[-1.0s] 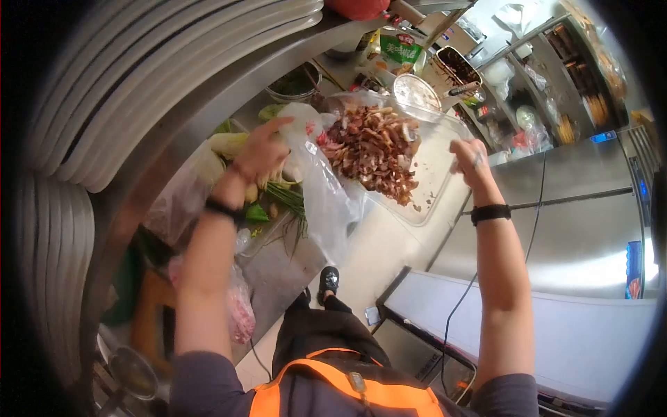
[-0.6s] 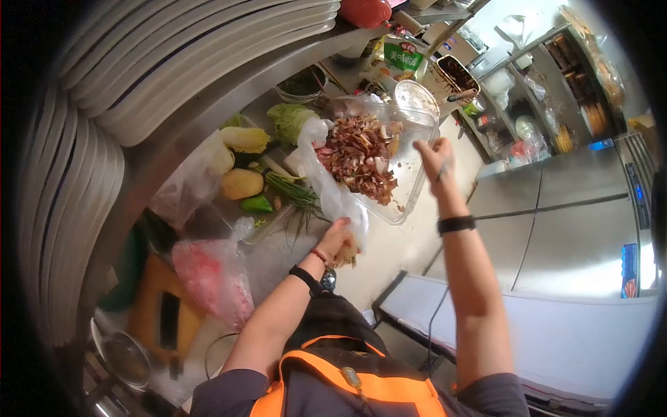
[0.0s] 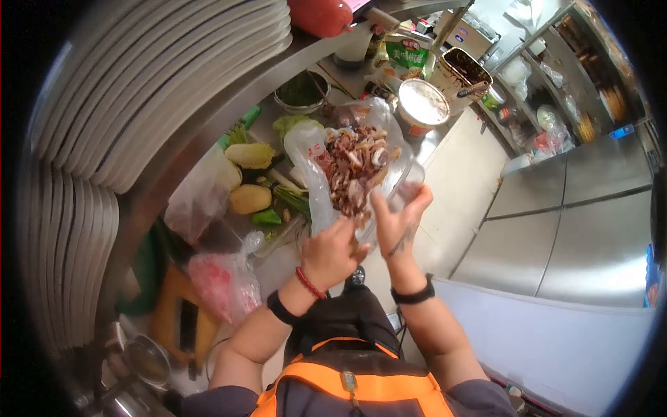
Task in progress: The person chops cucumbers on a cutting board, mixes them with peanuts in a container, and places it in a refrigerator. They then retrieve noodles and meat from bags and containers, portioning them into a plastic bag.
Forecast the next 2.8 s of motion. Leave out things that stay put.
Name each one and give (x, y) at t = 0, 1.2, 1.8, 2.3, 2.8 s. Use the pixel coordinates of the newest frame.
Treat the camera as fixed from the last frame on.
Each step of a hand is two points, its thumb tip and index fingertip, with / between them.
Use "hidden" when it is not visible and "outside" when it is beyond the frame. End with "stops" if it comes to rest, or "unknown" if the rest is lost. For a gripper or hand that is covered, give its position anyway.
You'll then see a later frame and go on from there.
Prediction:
clear plastic container of sliced meat: (367, 167) (352, 171) (366, 173) (383, 168) (387, 166)
translucent white plastic bag: (316, 177) (323, 214) (338, 216) stops
handful of pale noodles: hidden hidden hidden (308, 184) (310, 228)
left hand: (363, 251)/(361, 224) (370, 235)/(365, 229) (279, 206)/(279, 209) (319, 179)/(309, 177) (321, 221)/(310, 219)
right hand: (377, 196)/(411, 184) (388, 210)/(415, 171) (417, 214)/(436, 187) (428, 216)/(453, 189) (442, 214)/(464, 186)

